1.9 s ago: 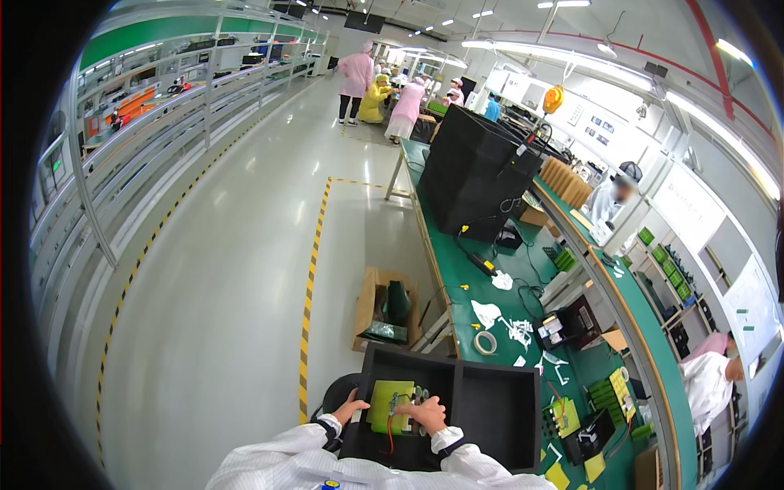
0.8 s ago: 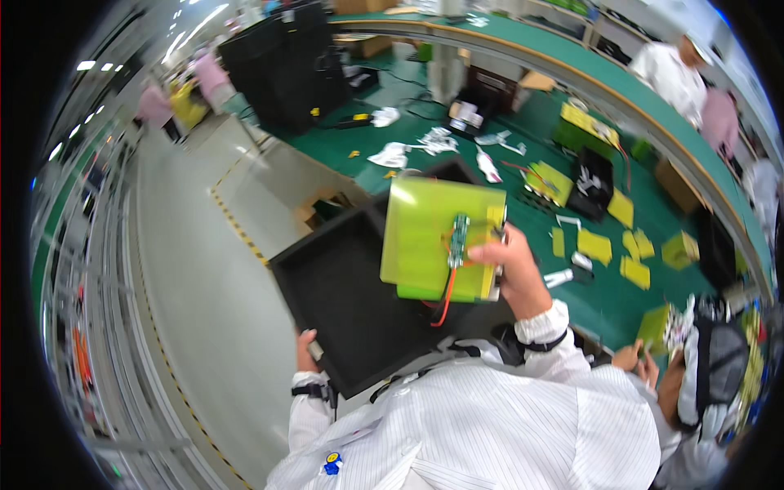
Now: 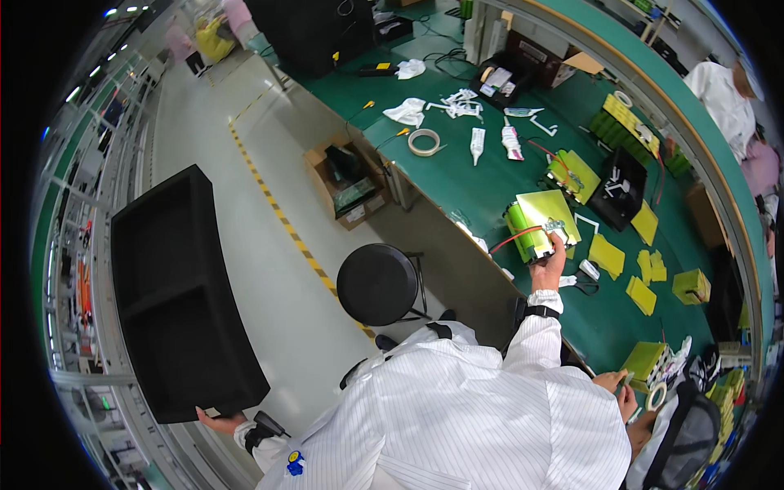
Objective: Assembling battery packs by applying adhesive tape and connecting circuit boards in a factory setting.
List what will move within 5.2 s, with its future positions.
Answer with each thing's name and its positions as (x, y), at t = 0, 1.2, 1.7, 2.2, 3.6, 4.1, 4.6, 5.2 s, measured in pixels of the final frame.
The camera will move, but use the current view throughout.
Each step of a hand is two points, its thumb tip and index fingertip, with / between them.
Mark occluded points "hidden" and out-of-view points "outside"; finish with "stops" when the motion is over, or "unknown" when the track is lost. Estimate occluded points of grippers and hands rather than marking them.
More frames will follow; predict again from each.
black foam tray: (178, 298) (197, 331) (153, 265) (139, 113) outside outside outside hidden
left hand: (194, 407)/(198, 391) (214, 409)/(217, 398) (169, 354)/(173, 335) (116, 202)/(126, 182) (230, 211)/(236, 219) (233, 193)/(238, 198) (233, 211)/(237, 218) (241, 174)/(244, 181)
right hand: (553, 232)/(552, 226) (483, 214)/(493, 200) (403, 302)/(402, 292) (330, 209)/(340, 202) outside outside outside (254, 116)/(261, 109)

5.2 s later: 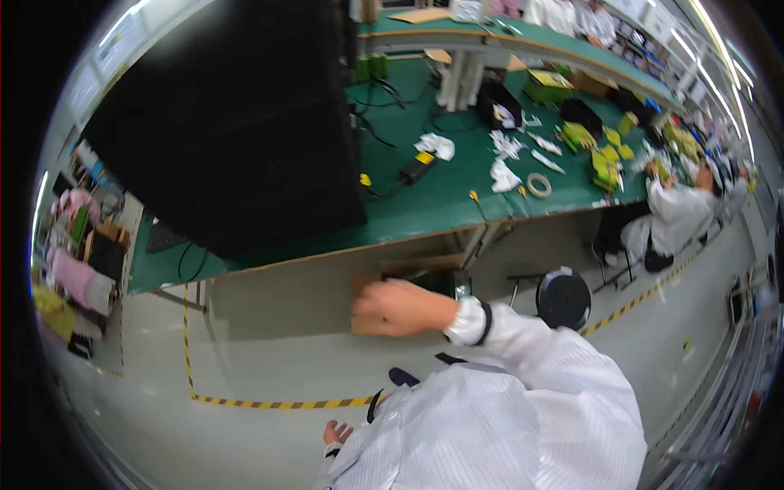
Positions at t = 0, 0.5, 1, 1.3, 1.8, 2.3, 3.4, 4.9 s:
roll of filament tape: (539, 185) (539, 185) (539, 185) (539, 185) (539, 185) (539, 185) (539, 185) (562, 230)
round black stool: (562, 299) (562, 299) (562, 299) (562, 299) (562, 299) (564, 277) hidden hidden
left hand: (330, 418)/(332, 419) (364, 350)/(355, 353) (508, 312)/(502, 306) (476, 326)/(472, 327) (503, 260)/(498, 265) (510, 284)/(504, 283) (523, 267)/(516, 265) (570, 235)/(568, 235)
right hand: (381, 328)/(371, 315) (556, 424)/(555, 427) (547, 406)/(545, 405) (582, 397)/(581, 398) (624, 312)/(622, 311) (566, 280)/(559, 278) (569, 246)/(561, 240) (567, 210)/(565, 212)

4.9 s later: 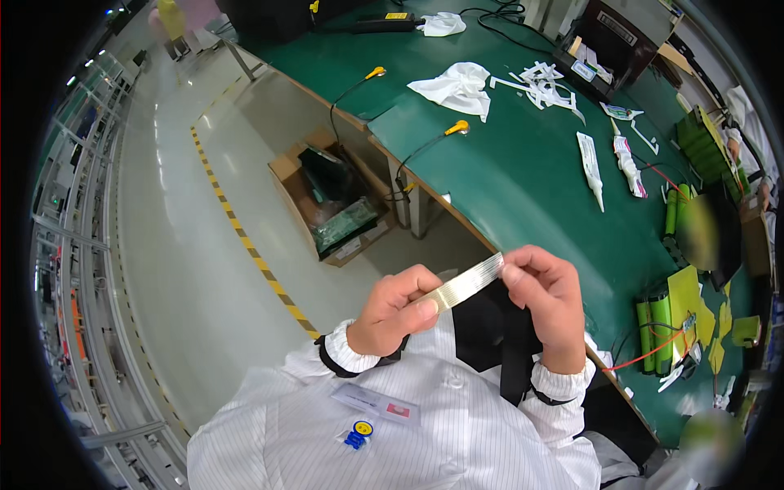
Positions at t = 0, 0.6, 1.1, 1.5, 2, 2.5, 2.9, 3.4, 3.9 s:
roll of filament tape: (453, 290) (429, 248) (454, 268) (457, 277) (449, 278) (417, 298) (401, 275) (401, 265) (406, 267)
left hand: (432, 306)/(439, 305) (416, 262)/(417, 259) (444, 272)/(453, 264) (445, 281)/(448, 275) (444, 273)/(445, 254) (433, 267)/(439, 274) (418, 248)/(433, 250) (418, 239)/(426, 240) (422, 245)/(431, 242)
right hand: (504, 270)/(498, 271) (488, 232)/(494, 231) (496, 226)/(503, 230) (495, 229)/(503, 230) (488, 217)/(512, 224) (464, 220)/(485, 228) (460, 208)/(481, 208) (695, 373)/(705, 364) (697, 339)/(704, 326)

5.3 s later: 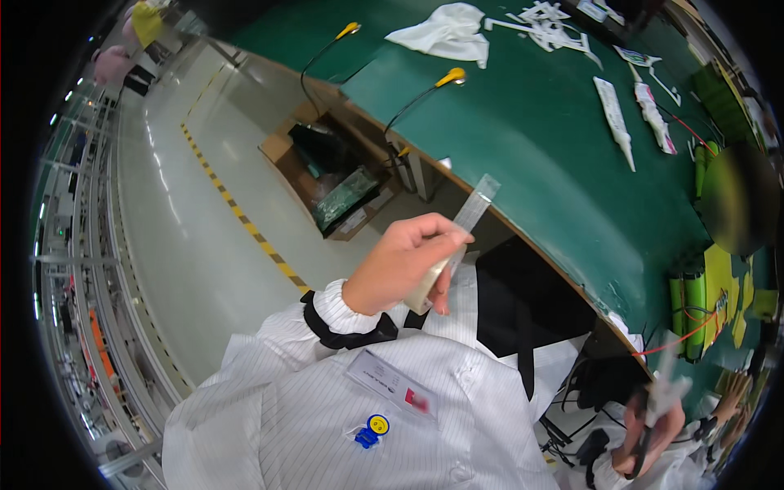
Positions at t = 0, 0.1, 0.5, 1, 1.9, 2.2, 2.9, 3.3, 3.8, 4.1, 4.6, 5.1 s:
roll of filament tape: (431, 279) (433, 281) (434, 294) (441, 290) (442, 288) (440, 288) (443, 286) (445, 286) (445, 287) (443, 286) (401, 320) (487, 305)
black-handled scissors: (655, 404) (615, 358) (541, 267) (522, 252) (524, 253) (523, 251) (526, 246) (513, 237) (503, 236) (501, 236) (487, 276) (653, 271)
left hand: (456, 237)/(470, 245) (465, 238)/(476, 248) (460, 247)/(473, 258) (459, 252)/(471, 263) (453, 250)/(467, 263) (455, 250)/(465, 259) (452, 251)/(464, 262) (457, 249)/(470, 262) (458, 251)/(471, 262) (455, 250)/(467, 263) (424, 295)/(432, 307) (523, 273)/(524, 284)
right hand: (665, 396)/(656, 374) (608, 408)/(620, 345) (573, 321)/(572, 284) (556, 314)/(556, 278) (550, 311)/(549, 279) (554, 308)/(552, 280) (559, 310)/(558, 270) (549, 295)/(555, 253) (538, 297)/(540, 265) (535, 303)/(532, 277) (528, 363)/(517, 298) (606, 315)/(637, 254)

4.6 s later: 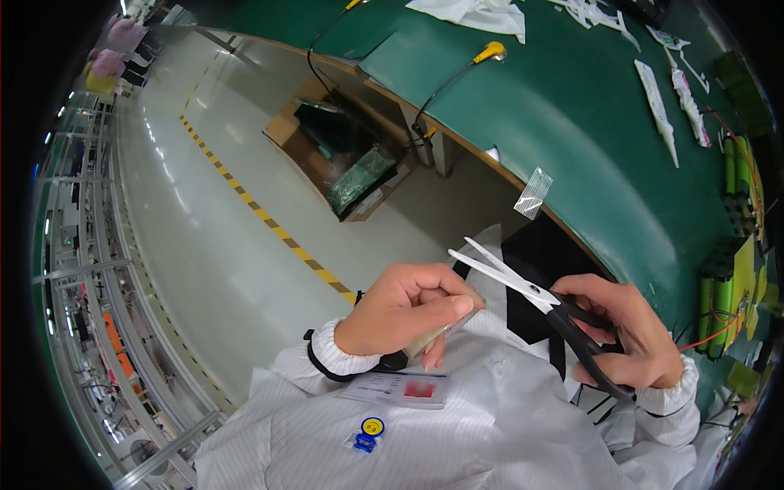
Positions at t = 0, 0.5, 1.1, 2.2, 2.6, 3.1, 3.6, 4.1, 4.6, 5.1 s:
roll of filament tape: (439, 328) (525, 304) (521, 269) (493, 286) (501, 290) (503, 286) (504, 288) (436, 348) (565, 91) (592, 96)
black-handled scissors: (548, 301) (693, 280) (600, 153) (617, 326) (600, 297) (591, 288) (594, 295) (568, 337) (686, 429) (703, 376)
left hand: (463, 302)/(471, 313) (566, 276)/(564, 285) (555, 222)/(558, 236) (524, 277)/(522, 276) (528, 278)/(527, 277) (527, 278)/(525, 277) (528, 282)/(529, 279) (483, 327)/(486, 317) (578, 142)/(625, 77) (594, 165)/(653, 114)
right hand: (569, 372)/(559, 302) (645, 323)/(678, 261) (567, 199)/(613, 166) (617, 386)/(627, 312) (611, 361)/(619, 284) (605, 351)/(609, 278) (608, 345)/(598, 297) (585, 385)/(586, 333) (648, 458)/(694, 391) (687, 385)/(694, 393)

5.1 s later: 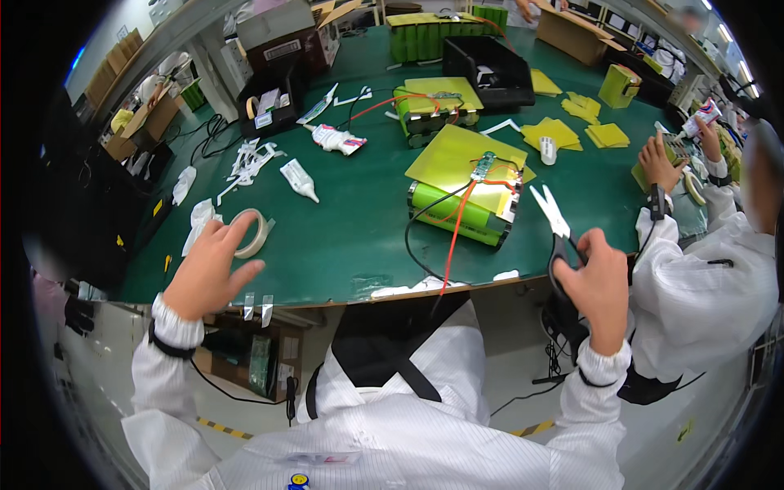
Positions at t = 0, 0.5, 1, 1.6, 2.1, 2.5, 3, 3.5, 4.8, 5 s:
green battery pack with yellow sheet and circuit board: (469, 181) (469, 181) (469, 181) (469, 181) (469, 181) (469, 181) (470, 174) (457, 181) (374, 232) (358, 242)
black-handled scissors: (561, 235) (552, 219) (550, 220) (548, 222) (548, 222) (548, 222) (548, 222) (548, 222) hidden hidden
cut strip of filament tape: (267, 310) (267, 310) (267, 314) (263, 301) (318, 345) (588, 175) (484, 307) (510, 254) (430, 136) (529, 159)
left hand: (254, 268)/(251, 214) (273, 353)/(261, 330) (237, 330)/(245, 296) (231, 338)/(237, 298) (229, 342)/(221, 304) (393, 184)/(374, 172) (494, 143)/(500, 121) (480, 168)/(461, 162) (361, 221)/(326, 238) (364, 303)/(310, 200)
right hand: (566, 259)/(585, 252) (563, 244)/(578, 225) (296, 326)/(275, 302) (271, 314)/(272, 307) (339, 381)/(346, 318) (604, 180)/(575, 180) (509, 305)/(497, 269) (526, 254)/(523, 239) (450, 128)/(445, 145) (561, 168)/(533, 146)

